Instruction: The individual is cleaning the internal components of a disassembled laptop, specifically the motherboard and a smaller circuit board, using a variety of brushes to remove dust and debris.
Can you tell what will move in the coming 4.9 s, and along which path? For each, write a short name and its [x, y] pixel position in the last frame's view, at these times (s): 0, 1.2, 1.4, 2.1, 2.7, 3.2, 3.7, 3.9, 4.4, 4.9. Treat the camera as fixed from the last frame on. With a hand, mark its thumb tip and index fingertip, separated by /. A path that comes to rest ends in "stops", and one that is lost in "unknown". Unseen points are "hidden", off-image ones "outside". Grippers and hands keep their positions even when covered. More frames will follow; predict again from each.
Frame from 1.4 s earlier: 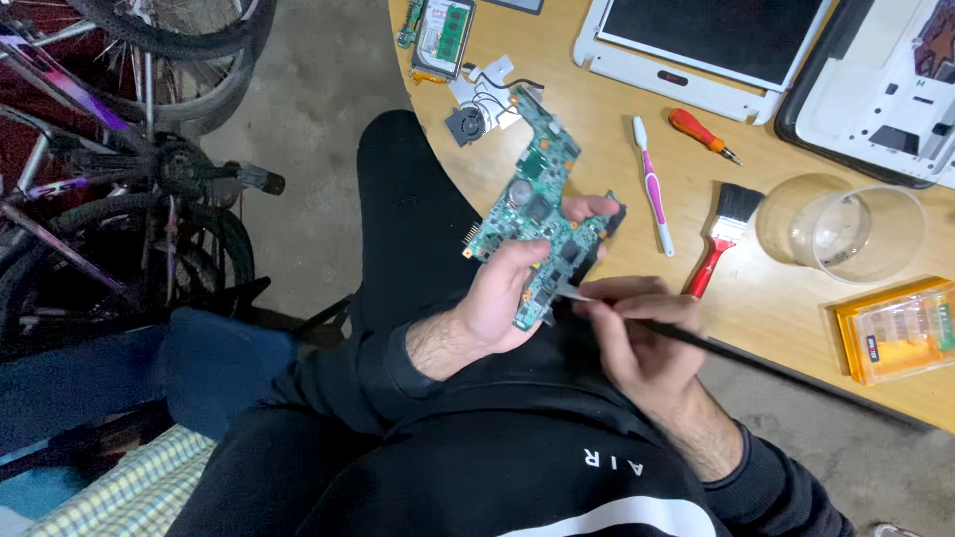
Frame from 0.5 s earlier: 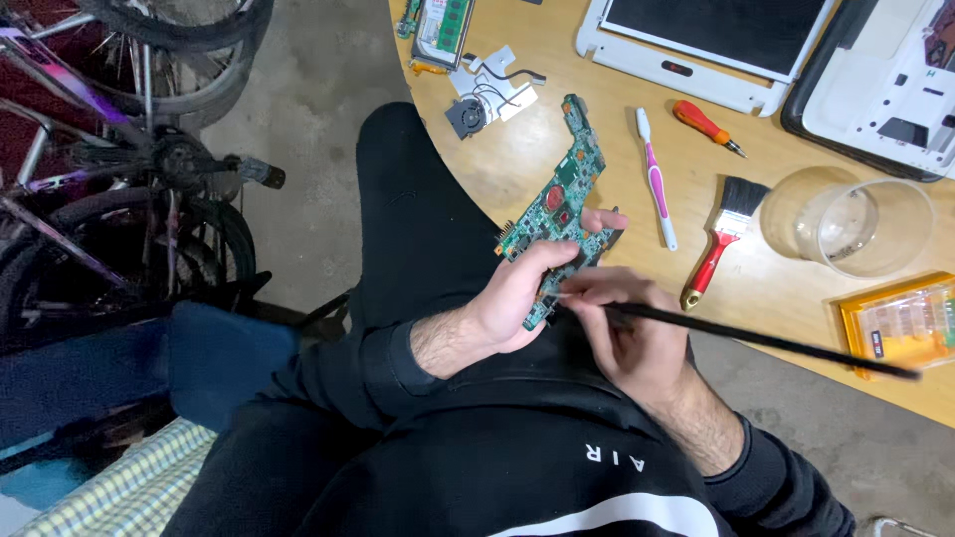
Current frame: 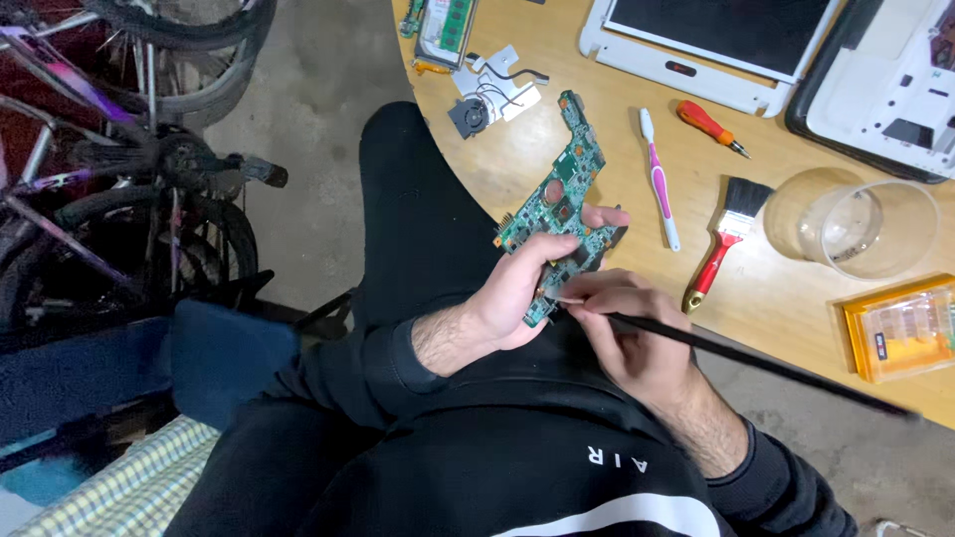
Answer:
green laptop motherboard: [561, 215] [562, 217] [542, 207] [527, 204] [551, 215] [552, 217] [544, 209] [550, 212] [539, 207] [555, 227]
long thin black brush: [731, 354] [753, 325] [747, 342] [750, 323] [753, 319] [750, 329] [719, 341] [729, 334] [753, 335] [757, 336]
left hand: [565, 220]/[592, 221] [558, 249]/[599, 224] [539, 237]/[581, 210] [529, 231]/[568, 204] [541, 242]/[582, 218] [559, 236]/[600, 207] [548, 226]/[578, 215] [548, 224]/[582, 209] [529, 230]/[578, 216] [542, 244]/[595, 233]
right hand: [565, 304]/[581, 299] [581, 307]/[602, 303] [581, 310]/[604, 313] [593, 312]/[626, 308] [588, 302]/[611, 295] [581, 300]/[600, 297] [569, 307]/[585, 303] [574, 303]/[594, 299] [599, 316]/[629, 312] [601, 310]/[628, 304]

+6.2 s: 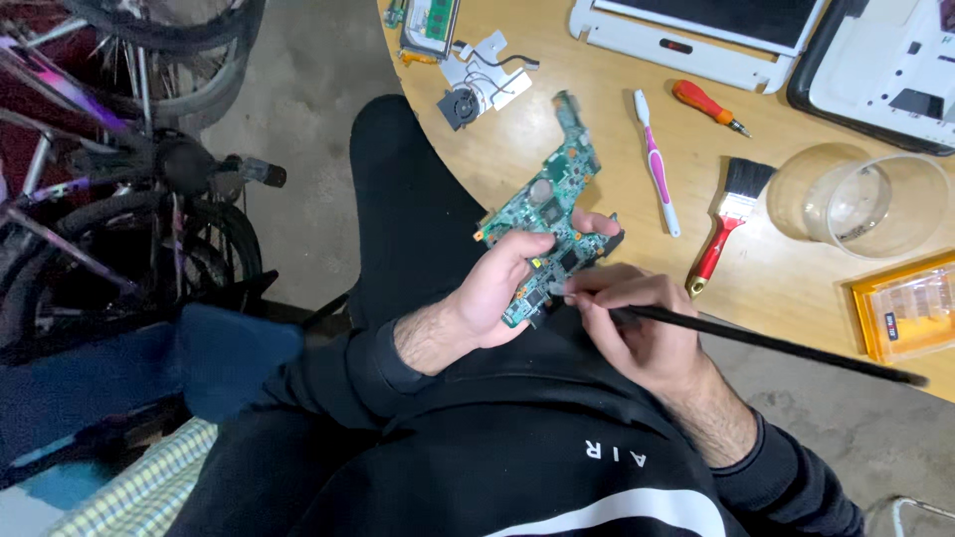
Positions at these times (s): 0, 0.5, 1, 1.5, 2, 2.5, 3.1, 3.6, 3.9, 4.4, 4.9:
green laptop motherboard: [549, 216] [556, 218] [542, 210] [528, 204] [527, 205] [567, 208] [598, 243] [602, 247] [600, 273] stops
long thin black brush: [739, 336] [730, 349] [745, 329] [720, 370] [822, 266] [794, 248] [776, 326] [785, 278] [783, 209] [778, 204] [773, 317]
left hand: [546, 237]/[579, 222] [559, 248]/[589, 228] [545, 238]/[582, 219] [521, 221]/[573, 205] [559, 267]/[593, 194] [531, 257]/[533, 227] [565, 289]/[573, 255] [575, 287]/[588, 247] [580, 299]/[597, 259] [573, 299]/[566, 284] [573, 285]/[574, 277]
right hand: [569, 302]/[590, 301] [565, 297]/[589, 325] [581, 290]/[607, 305] [568, 306]/[587, 329] [707, 246]/[727, 228] [663, 241]/[656, 232] [620, 278]/[672, 280] [623, 272]/[666, 263] [613, 267]/[638, 246] [624, 269]/[649, 251] [620, 280]/[667, 277]

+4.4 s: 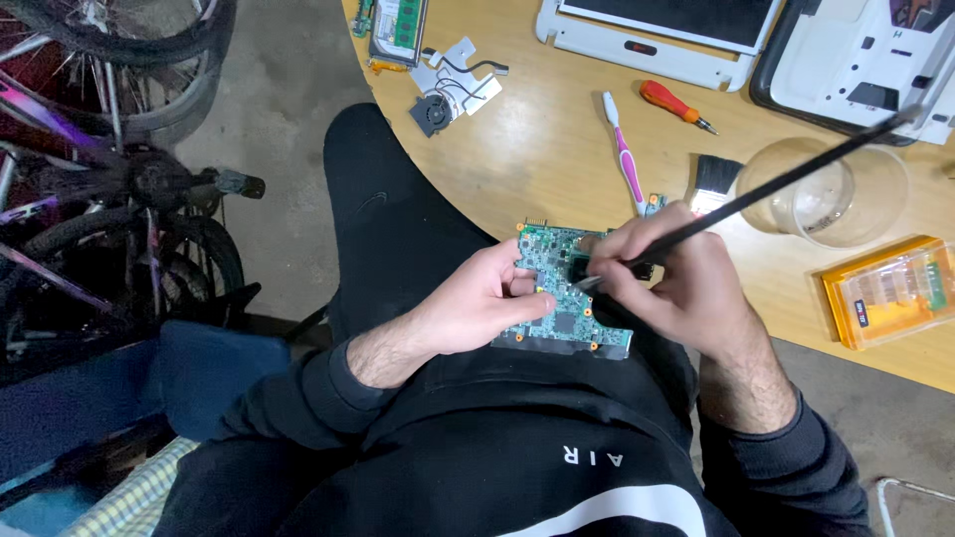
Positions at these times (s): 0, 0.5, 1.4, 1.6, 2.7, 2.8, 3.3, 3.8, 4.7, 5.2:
green laptop motherboard: [576, 276] [580, 274] [578, 295] [572, 302] [570, 301] [572, 299] [565, 290] [567, 270] [524, 234] [522, 244]
long thin black brush: [743, 201] [744, 312] [708, 181] [643, 196] [697, 228] [692, 236] [699, 277] [728, 205] [648, 165] [648, 165]
left hand: [552, 302]/[544, 287] [550, 288]/[550, 280] [557, 302]/[569, 290] [544, 307]/[551, 298] [550, 308]/[545, 303] [560, 300]/[545, 299] [552, 298]/[564, 285] [536, 280]/[556, 247] [492, 249]/[501, 223] [486, 258]/[499, 230]
right hand: [599, 270]/[622, 252] [596, 281]/[641, 276] [586, 263]/[573, 228] [568, 279]/[546, 252] [567, 276]/[583, 262] [563, 269]/[579, 259] [554, 275]/[571, 270] [673, 219]/[759, 155] [623, 217]/[631, 188] [623, 180]/[626, 166]

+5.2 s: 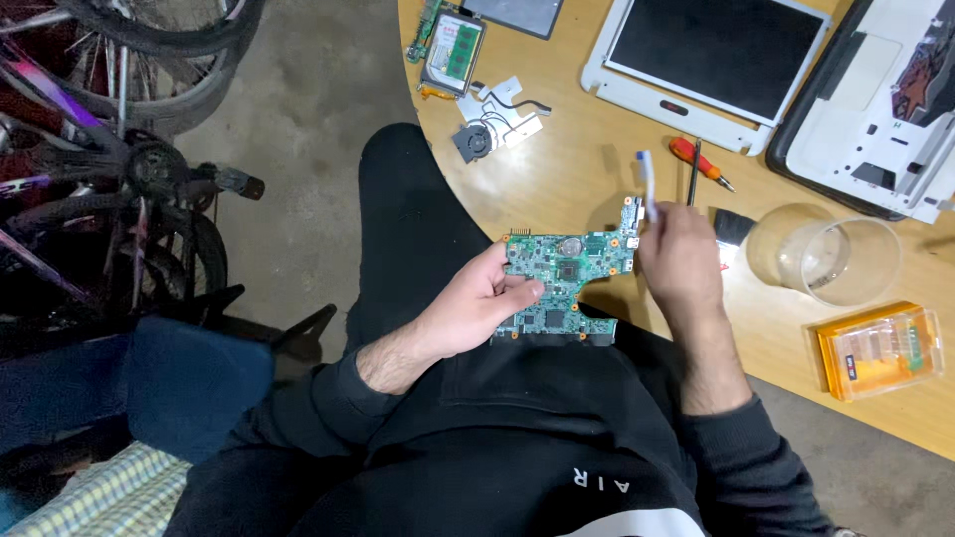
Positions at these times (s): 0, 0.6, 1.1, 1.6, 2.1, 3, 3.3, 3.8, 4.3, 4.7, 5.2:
green laptop motherboard: [564, 274] [581, 308] [584, 305] [576, 287] [579, 303] [633, 349] [627, 346] [629, 356] [624, 358] [616, 356] [622, 351]
pink and white toothbrush: [651, 213] [605, 303] [608, 301] [707, 262] [670, 230] [664, 272] [641, 271] [641, 272] [636, 277] [636, 272] [644, 273]
left hand: [528, 285]/[542, 259] [562, 318]/[576, 285] [558, 317]/[571, 285] [539, 299]/[552, 276] [549, 310]/[553, 296] [609, 332]/[610, 285] [598, 328]/[603, 283] [598, 336]/[605, 303] [587, 340]/[592, 308] [585, 341]/[590, 311] [590, 301]/[580, 307]
right hand: [652, 224]/[656, 211] [619, 310]/[607, 309] [628, 308]/[605, 313] [699, 264]/[718, 235] [664, 237]/[649, 220] [648, 272]/[638, 253] [622, 278]/[620, 259] [624, 274]/[619, 262] [612, 276]/[613, 266] [615, 276]/[616, 267] [620, 272]/[616, 263]

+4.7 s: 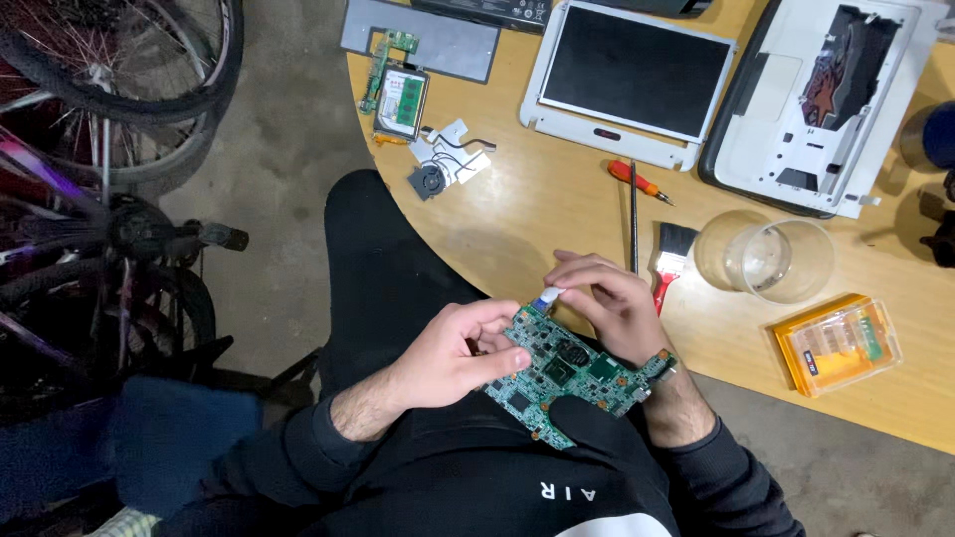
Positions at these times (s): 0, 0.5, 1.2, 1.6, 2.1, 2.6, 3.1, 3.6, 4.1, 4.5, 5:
left hand: [528, 360]/[533, 330] [527, 321]/[520, 327] [531, 340]/[522, 347] stops
right hand: [554, 295]/[554, 286] [555, 291]/[549, 282] [555, 300]/[544, 293] [557, 304]/[545, 297] [561, 304]/[550, 297] [561, 298]/[551, 291] [555, 295]/[546, 290] [567, 280]/[557, 272] [555, 294]/[544, 288] [553, 300]/[541, 292] [555, 303]/[544, 296]

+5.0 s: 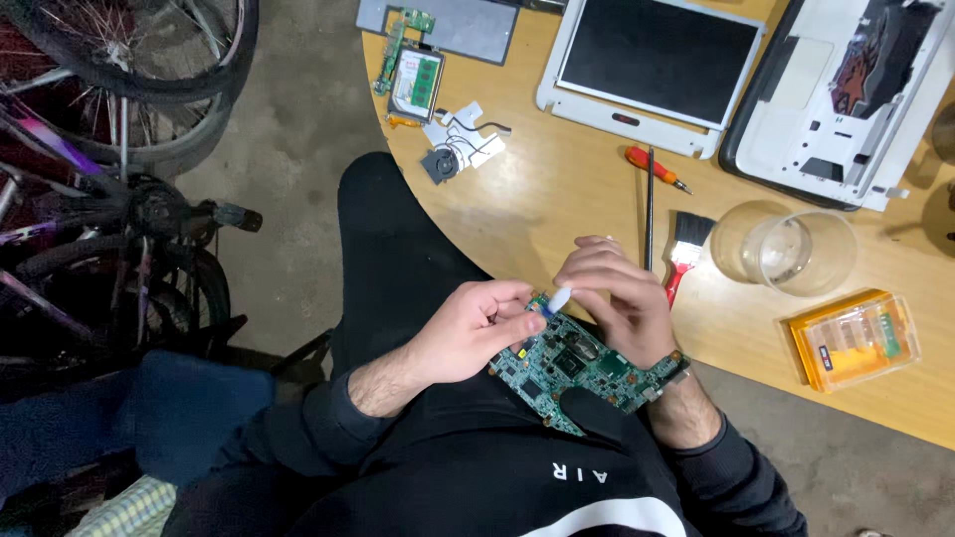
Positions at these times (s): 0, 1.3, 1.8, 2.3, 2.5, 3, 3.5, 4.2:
green laptop motherboard: [570, 364] [570, 365] [568, 366] [561, 355] [552, 327] [538, 285] [554, 280] [510, 283]
pink and white toothbrush: [569, 291] [562, 289] [567, 291] [582, 254] [580, 236] [587, 216] [597, 228] [597, 228]
left hand: [539, 321]/[533, 328] [534, 322]/[532, 327] [535, 324]/[531, 332] [526, 316]/[523, 321] [512, 290]/[513, 293] [490, 263]/[499, 254] [512, 286]/[503, 227] [504, 285]/[508, 271]
right hand: [566, 290]/[555, 283] [558, 288]/[549, 281] [563, 288]/[554, 281] [579, 259]/[575, 252] [568, 237]/[573, 220] [581, 214]/[595, 189] [610, 303]/[603, 287] [634, 261]/[654, 243]

